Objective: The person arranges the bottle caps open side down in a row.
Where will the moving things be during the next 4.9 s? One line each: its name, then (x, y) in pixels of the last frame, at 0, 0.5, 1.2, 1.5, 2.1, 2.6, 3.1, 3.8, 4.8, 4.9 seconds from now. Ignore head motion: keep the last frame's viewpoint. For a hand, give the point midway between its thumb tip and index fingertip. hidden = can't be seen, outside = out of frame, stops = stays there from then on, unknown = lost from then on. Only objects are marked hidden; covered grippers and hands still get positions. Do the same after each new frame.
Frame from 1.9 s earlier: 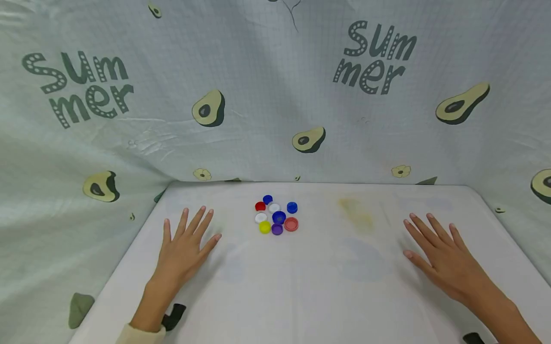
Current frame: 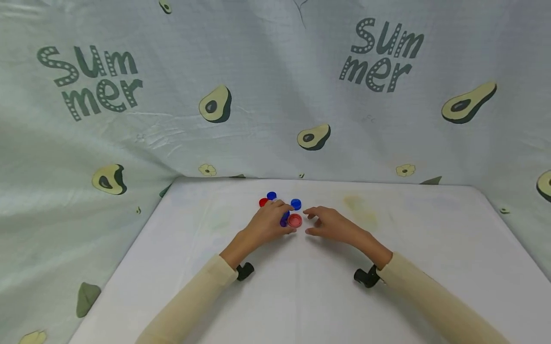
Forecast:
pink bottle cap: (295, 221) (295, 221) (298, 221) (300, 216) (309, 205) (319, 201) (325, 205) (344, 201) (358, 196) (360, 195)
left hand: (292, 221) (290, 221) (293, 221) (294, 214) (303, 205) (312, 202) (319, 205) (338, 201) (352, 195) (353, 194)
right hand: (301, 223) (296, 220) (298, 221) (300, 216) (310, 206) (322, 203) (326, 206) (344, 203) (359, 197) (360, 196)

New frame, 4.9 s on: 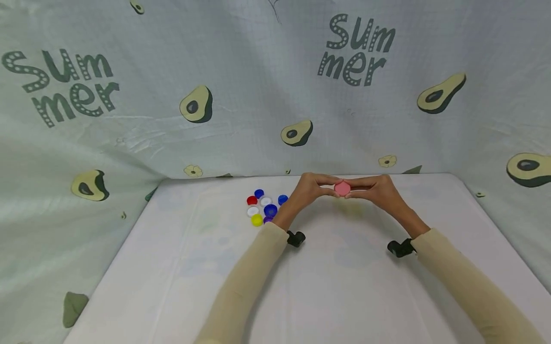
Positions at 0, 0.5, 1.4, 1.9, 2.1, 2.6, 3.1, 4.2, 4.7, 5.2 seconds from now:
left hand: (337, 188) (338, 185) (334, 193) (334, 193) (335, 193) (316, 190) (275, 193) (278, 200) (280, 196) (285, 200)
right hand: (343, 189) (343, 188) (338, 193) (337, 194) (338, 194) (341, 192) (316, 198) (283, 200) (284, 196) (290, 201)

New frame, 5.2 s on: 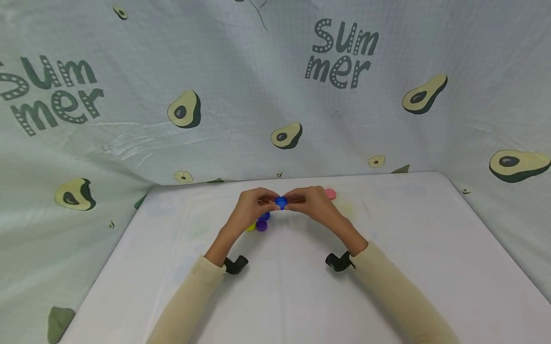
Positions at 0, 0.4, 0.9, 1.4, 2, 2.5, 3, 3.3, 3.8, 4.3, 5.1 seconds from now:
blue bottle cap: (282, 202) (287, 203) (299, 203) (315, 205) (328, 196) (332, 193) (336, 192) (338, 192) (340, 189) stops
left hand: (276, 203) (282, 204) (292, 203) (309, 205) (320, 196) (326, 194) (331, 194) (333, 194) (334, 191) (335, 192) (338, 187)
right hand: (281, 203) (287, 204) (297, 204) (314, 208) (329, 201) (334, 195) (338, 195) (339, 197) (342, 194) (341, 194) (343, 189)

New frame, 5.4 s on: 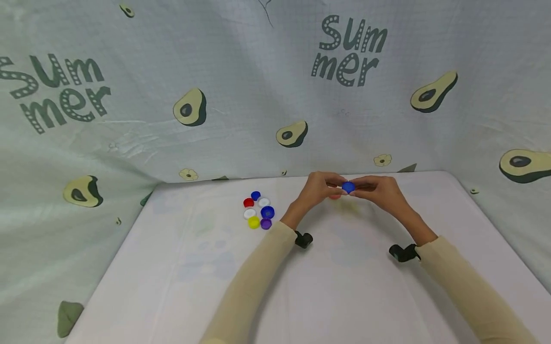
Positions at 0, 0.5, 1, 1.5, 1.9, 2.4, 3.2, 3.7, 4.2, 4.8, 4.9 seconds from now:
left hand: (343, 186) (344, 185) (346, 185) (346, 185) (346, 185) (345, 186) (343, 191) (332, 180) (298, 186) (257, 208) (253, 210)
right hand: (348, 188) (347, 186) (351, 186) (350, 187) (350, 186) (348, 187) (346, 190) (350, 190) (337, 195) (297, 213) (292, 215)

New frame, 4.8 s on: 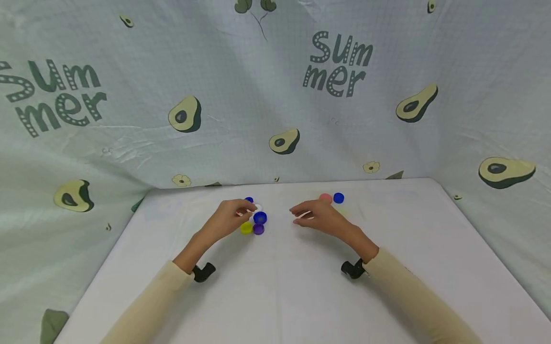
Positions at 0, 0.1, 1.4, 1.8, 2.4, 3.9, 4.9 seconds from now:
yellow bottle cap: (246, 228) (246, 228) (246, 227) (246, 225) (246, 216) (279, 211) (314, 198)
left hand: (250, 213) (246, 215) (238, 228) (239, 226) (241, 217) (272, 212) (306, 198)
right hand: (289, 218) (285, 219) (245, 228) (244, 227) (244, 217) (278, 212) (316, 201)

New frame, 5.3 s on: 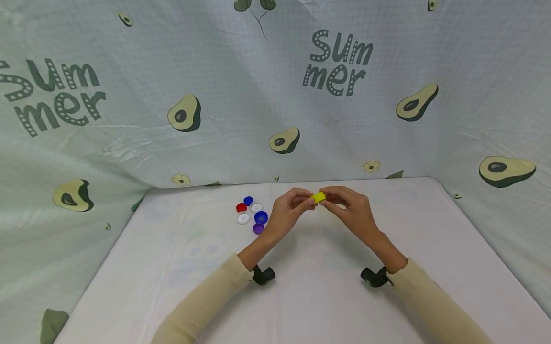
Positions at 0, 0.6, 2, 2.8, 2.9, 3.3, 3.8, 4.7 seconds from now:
yellow bottle cap: (319, 197) (318, 199) (343, 193) (349, 188) (350, 188) (351, 191) stops
left hand: (310, 198) (311, 200) (337, 193) (345, 187) (346, 187) (346, 190) (346, 192) (345, 197)
right hand: (319, 199) (317, 200) (343, 196) (350, 188) (351, 188) (349, 191) stops

